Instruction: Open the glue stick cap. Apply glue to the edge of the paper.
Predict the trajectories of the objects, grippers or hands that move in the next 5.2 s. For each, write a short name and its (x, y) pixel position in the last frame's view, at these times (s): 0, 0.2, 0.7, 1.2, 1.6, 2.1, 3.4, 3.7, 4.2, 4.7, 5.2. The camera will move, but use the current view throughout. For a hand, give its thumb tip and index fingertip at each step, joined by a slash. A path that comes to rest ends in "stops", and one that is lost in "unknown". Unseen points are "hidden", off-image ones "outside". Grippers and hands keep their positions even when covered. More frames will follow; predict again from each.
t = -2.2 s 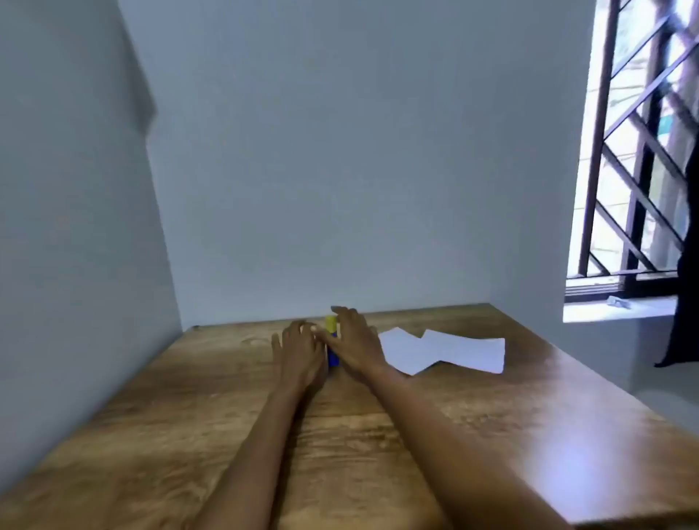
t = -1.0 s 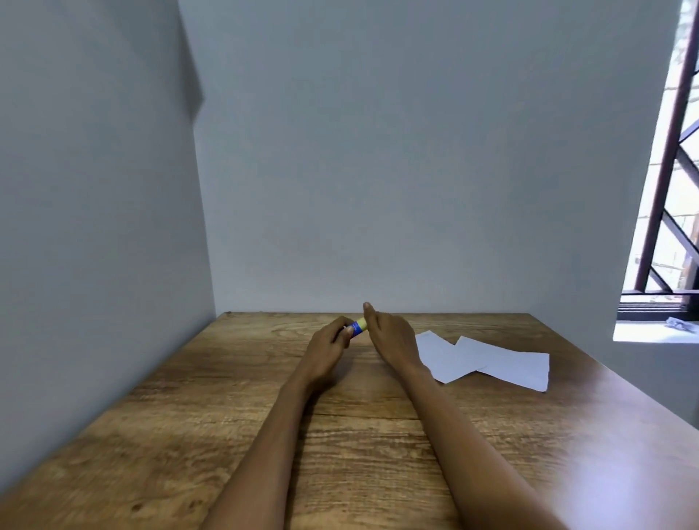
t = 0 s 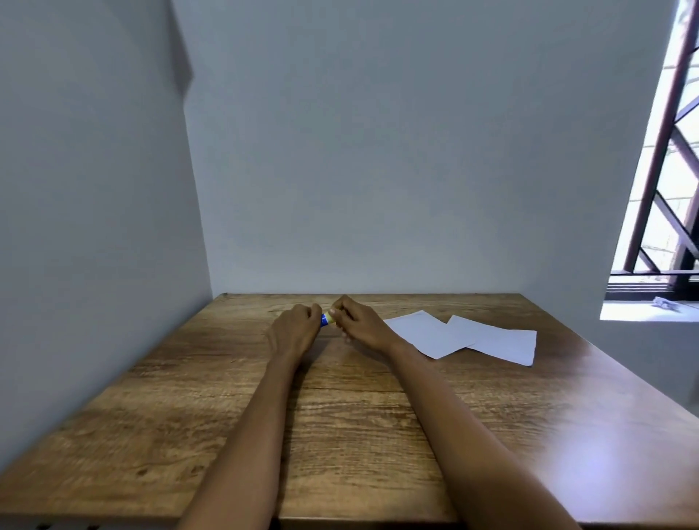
blue glue stick: (323, 320) (317, 310) (305, 299) (320, 299) (325, 285) (325, 289) (323, 289) (328, 290) (334, 292) (327, 291) (343, 288)
left hand: (311, 304)/(308, 327) (310, 289)/(318, 315) (312, 294)/(311, 300) (324, 288)/(321, 287) (326, 275)/(322, 276) (325, 277)/(321, 279) (322, 280)/(319, 275) (326, 282)/(325, 275) (331, 283)/(331, 274) (325, 282)/(325, 273) (341, 285)/(336, 270)
right hand: (330, 310)/(333, 318) (336, 299)/(346, 304) (328, 327)/(334, 319) (344, 295)/(338, 285) (335, 290)/(324, 293) (336, 287)/(321, 295) (337, 288)/(323, 298) (343, 285)/(329, 306) (349, 286)/(332, 305) (342, 291)/(327, 298) (350, 286)/(336, 297)

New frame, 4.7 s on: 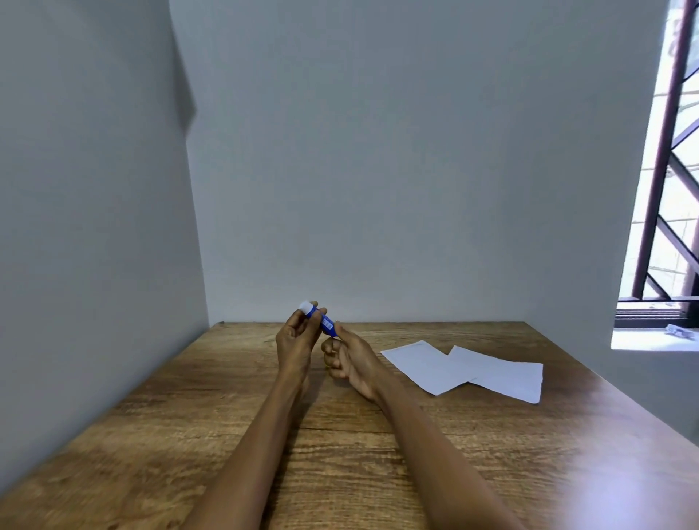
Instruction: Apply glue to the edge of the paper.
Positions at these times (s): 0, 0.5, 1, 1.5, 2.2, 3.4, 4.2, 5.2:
blue glue stick: (322, 321) (337, 319) (337, 321) (333, 325) (333, 324) hidden (306, 355) (306, 355)
white paper sheet: (428, 367) (428, 367) (428, 367) (428, 367) (428, 367) (428, 367) (415, 356) (369, 366)
left hand: (319, 313)/(319, 303) (335, 316)/(331, 300) (337, 313)/(333, 301) (334, 317)/(329, 307) (333, 317)/(328, 308) (329, 345)/(323, 323) (404, 353)/(393, 348) (339, 375)/(320, 340)
right hand: (337, 322)/(322, 329) (345, 317)/(331, 328) (348, 317)/(335, 336) (346, 324)/(340, 350) (343, 324)/(335, 349) (376, 354)/(367, 332) (440, 363)/(428, 345) (452, 382)/(449, 391)

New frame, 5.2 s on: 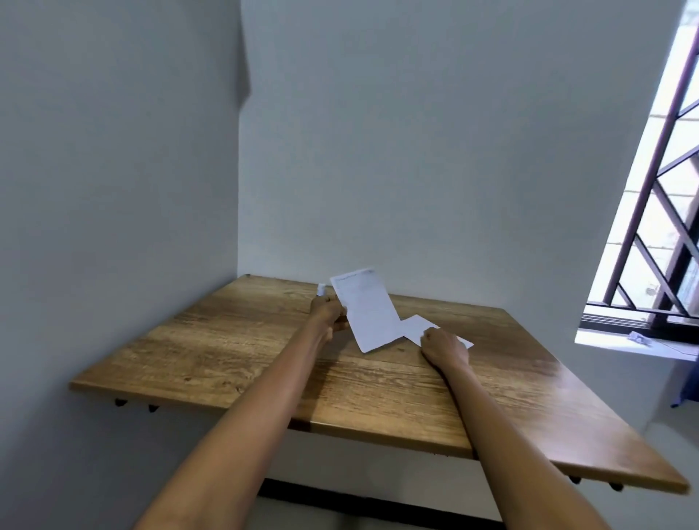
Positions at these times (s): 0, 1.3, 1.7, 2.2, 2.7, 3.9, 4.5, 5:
blue glue stick: (321, 292) (321, 292) (319, 303) (319, 297) (302, 309) (340, 302) (344, 299) (331, 305)
white paper sheet: (368, 310) (329, 355) (322, 344) (322, 344) (322, 344) (322, 344) (332, 347) (334, 350)
left hand: (345, 316)/(333, 291) (308, 349)/(298, 329) (317, 346)/(301, 331) (282, 317)/(290, 312) (294, 330)/(301, 330) (298, 320)/(293, 314) (322, 336)/(322, 324) (322, 338)/(322, 325)
right hand: (430, 337)/(427, 345) (358, 323)/(355, 313) (313, 306)/(320, 305) (313, 296)/(320, 293) (296, 302)/(302, 308) (336, 291)/(340, 299) (340, 292)/(344, 299) (326, 298)/(335, 299)

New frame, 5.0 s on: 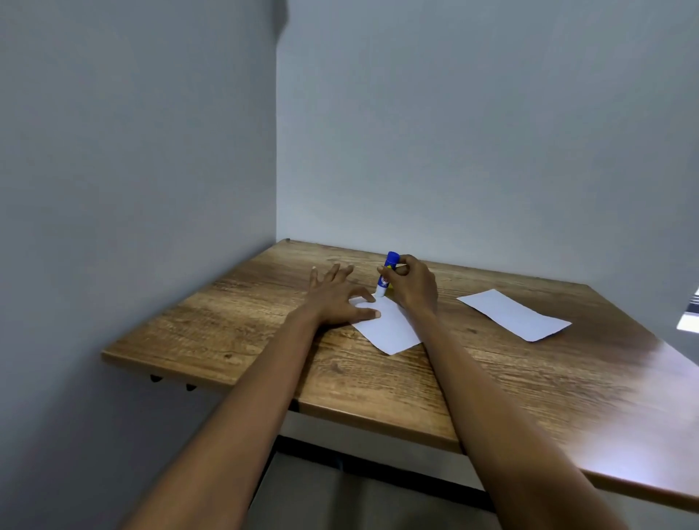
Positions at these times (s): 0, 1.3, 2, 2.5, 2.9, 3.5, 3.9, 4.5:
blue glue stick: (387, 274) (437, 282) (423, 283) (423, 287) (438, 296) (452, 294) (454, 289) (453, 282)
white paper sheet: (389, 326) (392, 321) (397, 323) (403, 323) (409, 324) (400, 336) (404, 339) (428, 335)
left hand: (376, 312)/(374, 297) (382, 301)/(380, 286) (400, 316)/(407, 313) (394, 320)/(392, 314) (401, 318)/(388, 313) (408, 323)/(384, 306) (403, 329)/(412, 318) (428, 320)/(428, 309)
right hand: (380, 265)/(390, 267) (431, 272)/(438, 274) (415, 272)/(423, 273) (413, 278)/(420, 278) (428, 288)/(436, 285) (444, 283)/(454, 283) (447, 277)/(457, 279) (446, 270)/(457, 272)

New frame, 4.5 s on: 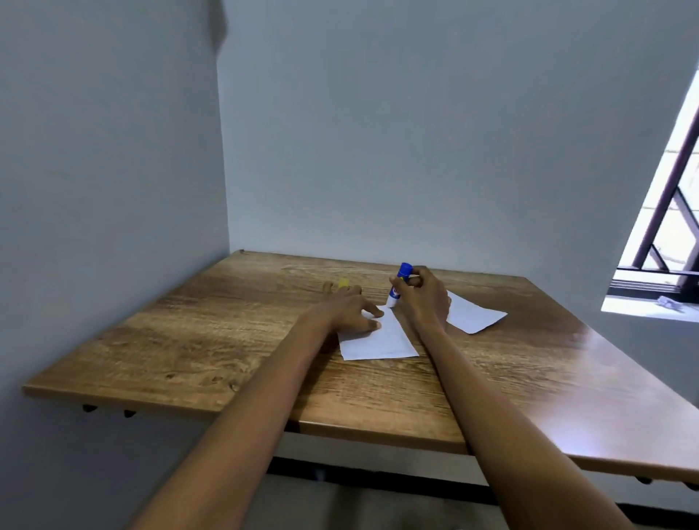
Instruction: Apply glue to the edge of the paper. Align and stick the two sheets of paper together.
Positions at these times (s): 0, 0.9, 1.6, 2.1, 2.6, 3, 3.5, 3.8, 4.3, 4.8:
blue glue stick: (399, 284) (403, 298) (441, 301) (390, 266) (380, 273) stops
white paper sheet: (471, 314) (471, 314) (471, 314) (471, 314) (471, 314) (471, 314) (471, 314) (453, 308) (453, 301) (423, 283)
left hand: (378, 322)/(380, 311) (379, 324)/(370, 308) (378, 326)/(373, 317) (372, 246)/(386, 259) (367, 246)/(376, 256) (365, 248)/(368, 249) (430, 292)/(414, 293) (432, 304)/(413, 291) (431, 296)/(423, 294) (376, 262)/(364, 274)
right hand: (392, 273)/(403, 274) (394, 289)/(403, 290) (438, 290)/(447, 292) (384, 271)/(390, 260) (375, 279)/(380, 269) (380, 279)/(387, 265) (456, 293)/(467, 297) (453, 297)/(465, 294) (453, 294)/(464, 300) (442, 275)/(435, 285)

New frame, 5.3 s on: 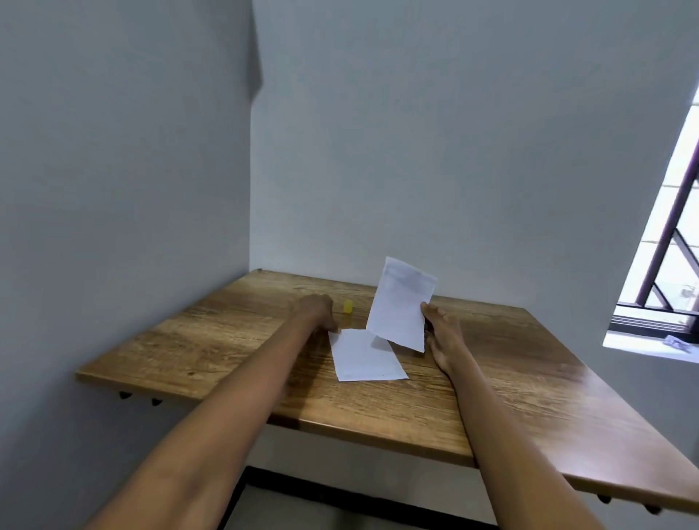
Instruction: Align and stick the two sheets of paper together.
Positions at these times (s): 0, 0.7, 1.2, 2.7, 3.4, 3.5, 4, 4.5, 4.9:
white paper sheet: (365, 356) (353, 341) (360, 332) (359, 329) (360, 312) (365, 319) (345, 306) (351, 314) (374, 324)
white paper sheet: (401, 305) (379, 317) (394, 312) (365, 283) (407, 291) (411, 293) (378, 315) (379, 322) (378, 323)
left hand: (338, 330)/(325, 317) (345, 294)/(353, 294) (357, 304)/(352, 311) (334, 290)/(333, 287) (341, 298)/(342, 293) (342, 303)/(344, 298) (343, 303)/(344, 300) (348, 306)/(351, 303) (347, 306)/(352, 304)
right hand: (420, 305)/(413, 309) (400, 309)/(392, 318) (413, 304)/(405, 311) (403, 295)/(411, 294) (435, 300)/(428, 303) (441, 301)/(434, 304) (403, 299)/(396, 306) (402, 305)/(394, 313) (401, 303)/(393, 311)

